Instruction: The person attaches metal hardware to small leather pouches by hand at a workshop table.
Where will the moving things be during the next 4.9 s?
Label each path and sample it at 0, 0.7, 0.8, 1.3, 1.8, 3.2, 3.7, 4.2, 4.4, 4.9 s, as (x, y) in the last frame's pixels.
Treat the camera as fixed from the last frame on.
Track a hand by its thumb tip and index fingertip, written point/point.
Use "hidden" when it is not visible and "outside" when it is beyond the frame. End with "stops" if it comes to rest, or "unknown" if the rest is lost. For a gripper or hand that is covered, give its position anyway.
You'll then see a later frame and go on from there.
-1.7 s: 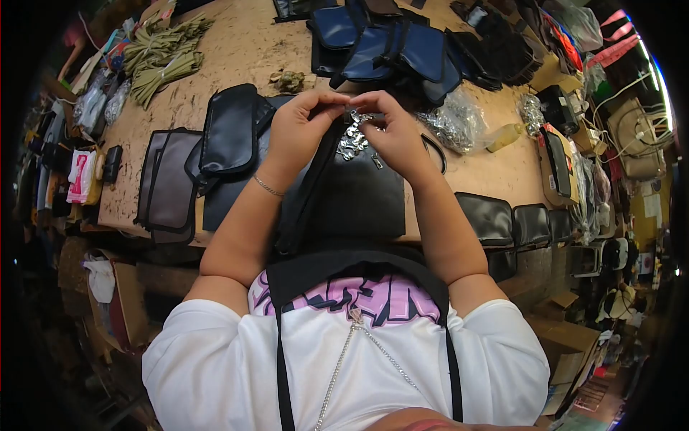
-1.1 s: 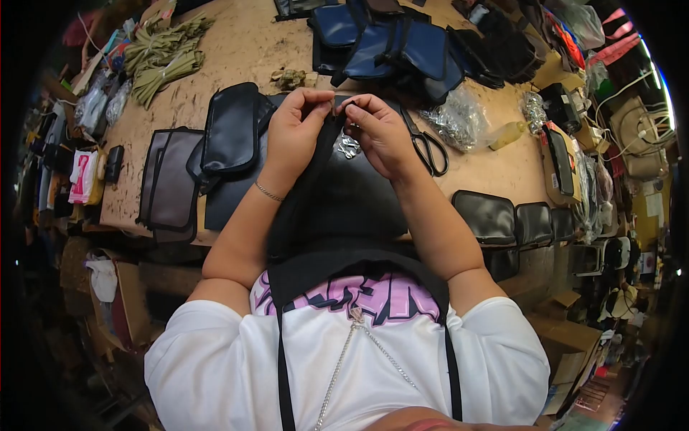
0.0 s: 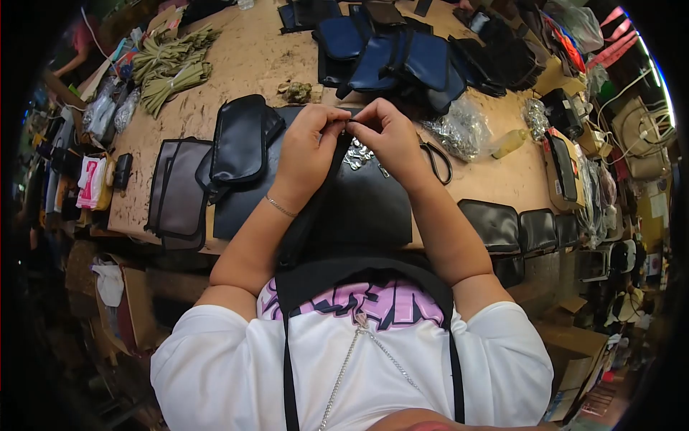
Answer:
left hand: (340, 122)/(343, 115) (341, 125)/(332, 122) (342, 128)/(332, 125) (342, 128)/(333, 127) (342, 127)/(326, 130) (336, 130)/(330, 126) (340, 131)/(343, 128) (340, 120)/(340, 116) (337, 126)/(339, 121) (336, 123)/(345, 116)
right hand: (350, 127)/(357, 121) (351, 129)/(356, 113) (351, 131)/(350, 114) (353, 129)/(350, 116) (356, 132)/(353, 118) (351, 132)/(355, 121) (343, 134)/(344, 127) (338, 139)/(339, 129) (339, 137)/(343, 129) (340, 132)/(343, 127)

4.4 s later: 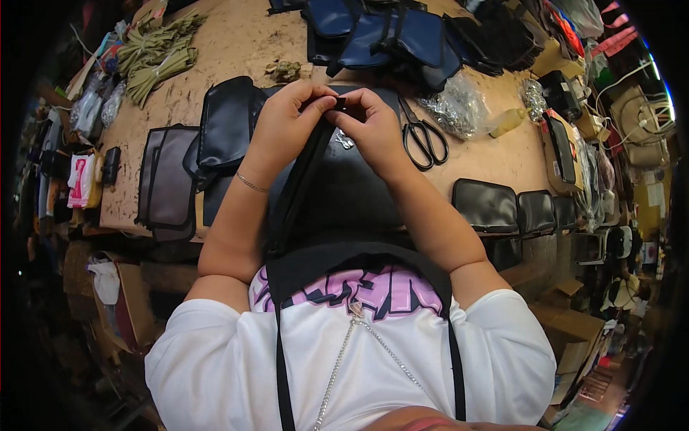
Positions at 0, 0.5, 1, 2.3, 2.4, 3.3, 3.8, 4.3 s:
left hand: (327, 102)/(329, 98) (326, 99)/(336, 92) (331, 109)/(337, 79) (337, 90)/(339, 84) (336, 91)/(336, 83) (338, 96)/(338, 91) (333, 98)/(333, 95) (316, 93)/(316, 90)
right hand: (330, 114)/(333, 106) (331, 109)/(334, 104) (347, 102)/(348, 92) (342, 107)/(345, 95) (342, 107)/(344, 94) (332, 108)/(349, 90) (331, 122)/(342, 101) (317, 105)/(320, 98)

